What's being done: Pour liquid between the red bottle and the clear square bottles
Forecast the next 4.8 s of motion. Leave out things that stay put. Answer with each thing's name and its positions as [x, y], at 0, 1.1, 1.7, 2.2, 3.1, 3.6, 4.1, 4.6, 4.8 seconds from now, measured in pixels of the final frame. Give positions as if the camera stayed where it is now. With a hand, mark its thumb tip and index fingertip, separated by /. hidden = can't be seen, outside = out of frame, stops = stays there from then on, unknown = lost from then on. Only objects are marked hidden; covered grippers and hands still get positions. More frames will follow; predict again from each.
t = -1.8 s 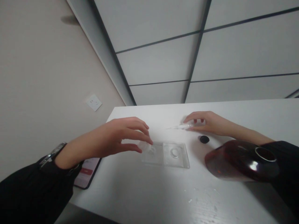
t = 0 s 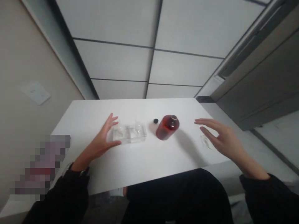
crumpled white tissue: [206, 142] [162, 154] [137, 154] [203, 148] [212, 144] [205, 145] [197, 141] [192, 143] [183, 135]
left hand: [122, 141]/[112, 115] [100, 155]/[98, 140] [82, 156]/[91, 142] [85, 153]/[95, 142] [86, 153]/[96, 143] [87, 152]/[97, 144] stops
right hand: [201, 129]/[195, 125] [151, 190]/[158, 155] [123, 202]/[131, 160] [181, 162]/[196, 146] [198, 154]/[202, 142] [208, 146]/[204, 142] [199, 142]/[196, 141] [195, 146]/[189, 142] [184, 137]/[181, 134]

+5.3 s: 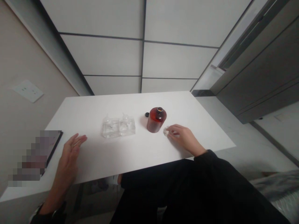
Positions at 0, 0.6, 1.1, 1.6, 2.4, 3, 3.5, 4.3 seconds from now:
red bottle: [156, 119] [156, 119] [156, 119] [156, 119] [146, 121] [143, 118] stops
black bottle cap: [147, 114] [147, 114] [147, 114] [147, 114] hidden hidden [150, 107] [146, 112]
crumpled white tissue: [166, 132] [163, 138] [126, 151] [179, 137] [202, 130] stops
right hand: [169, 133]/[165, 133] [166, 142]/[162, 139] [128, 157]/[123, 154] [178, 139]/[175, 138] [146, 131]/[149, 113] [147, 117]/[147, 116] [149, 110]/[150, 105] [144, 117]/[145, 107]

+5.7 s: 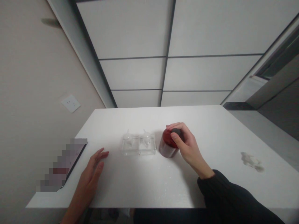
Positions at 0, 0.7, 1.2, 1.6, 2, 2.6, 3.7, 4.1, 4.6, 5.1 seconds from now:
red bottle: [169, 142] [169, 142] [194, 131] [178, 178] [216, 143] [206, 147] [194, 137] [198, 137] [202, 137] [200, 139]
black bottle cap: [176, 132] [176, 129] [200, 118] [177, 160] [222, 129] [215, 134] [196, 124] [202, 124] stops
left hand: [102, 161]/[103, 150] [103, 160]/[104, 150] [105, 160]/[106, 150] [106, 161]/[107, 150] [113, 168]/[114, 156] [63, 150]/[59, 139] [134, 194]/[134, 173] outside/[206, 189] [123, 191]/[116, 166] [197, 197]/[194, 173]
right hand: [170, 133]/[169, 132] [170, 134]/[177, 125] [185, 130]/[194, 116] [171, 176]/[177, 149] [202, 137]/[217, 125] [196, 145]/[210, 129] [180, 139]/[192, 123] [186, 137]/[200, 122] stops

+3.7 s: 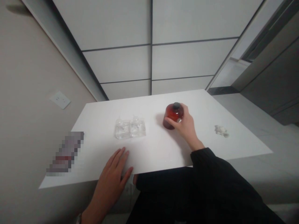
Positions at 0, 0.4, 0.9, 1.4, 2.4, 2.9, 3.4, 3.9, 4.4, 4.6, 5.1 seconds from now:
red bottle: [173, 116] [177, 116] [179, 116] [178, 117] [167, 120] [167, 120] [168, 119] [169, 118] [172, 118] [171, 117] [169, 119]
black bottle cap: [176, 106] [182, 106] [182, 105] [183, 107] [172, 110] [172, 111] [171, 110] [172, 108] [175, 108] [174, 107] [172, 109]
left hand: [130, 168]/[129, 153] [196, 179]/[186, 155] [121, 167]/[112, 150] [179, 162]/[177, 146] [128, 172]/[128, 155] [165, 179]/[163, 157] [165, 167]/[160, 148] [171, 161]/[169, 144] [168, 170]/[170, 153] [144, 162]/[144, 147] [143, 167]/[142, 150]
right hand: [164, 121]/[174, 106] [170, 119]/[181, 105] [171, 119]/[182, 105] [170, 120]/[181, 105] [161, 124]/[170, 108] [161, 125]/[170, 109] [161, 124]/[169, 108] stops

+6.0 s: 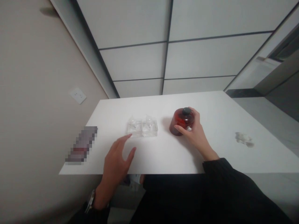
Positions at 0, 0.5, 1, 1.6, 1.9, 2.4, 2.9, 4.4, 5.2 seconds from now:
red bottle: [182, 121] [177, 124] [175, 125] [172, 129] stops
black bottle cap: [186, 111] [181, 115] [179, 116] [177, 118] stops
clear pump dispenser top: [133, 121] [134, 121] [136, 120] [136, 121] [133, 120] [133, 113] [134, 114] stops
clear pump dispenser top: [149, 120] [149, 120] [152, 120] [153, 120] [155, 122] [156, 124] stops
left hand: [134, 147]/[131, 135] [143, 134]/[136, 111] [145, 133]/[137, 106] [144, 133]/[135, 108] [144, 134]/[135, 110] [144, 134]/[138, 120] stops
right hand: [175, 126]/[186, 108] [171, 129]/[180, 113] [169, 131]/[177, 114] [175, 120]/[181, 105] [135, 124]/[134, 115] [136, 118]/[138, 115] stops

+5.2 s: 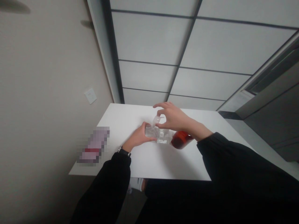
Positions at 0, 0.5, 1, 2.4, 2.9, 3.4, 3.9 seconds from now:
clear pump dispenser top: [156, 120] [157, 120] [157, 120] [168, 112] [162, 116] [156, 118] [151, 117]
right hand: [156, 125]/[158, 121] [156, 125]/[158, 121] [156, 124]/[158, 121] [167, 115]/[167, 114] [161, 116]/[163, 120] [156, 119]/[164, 121] [166, 126]/[166, 122]

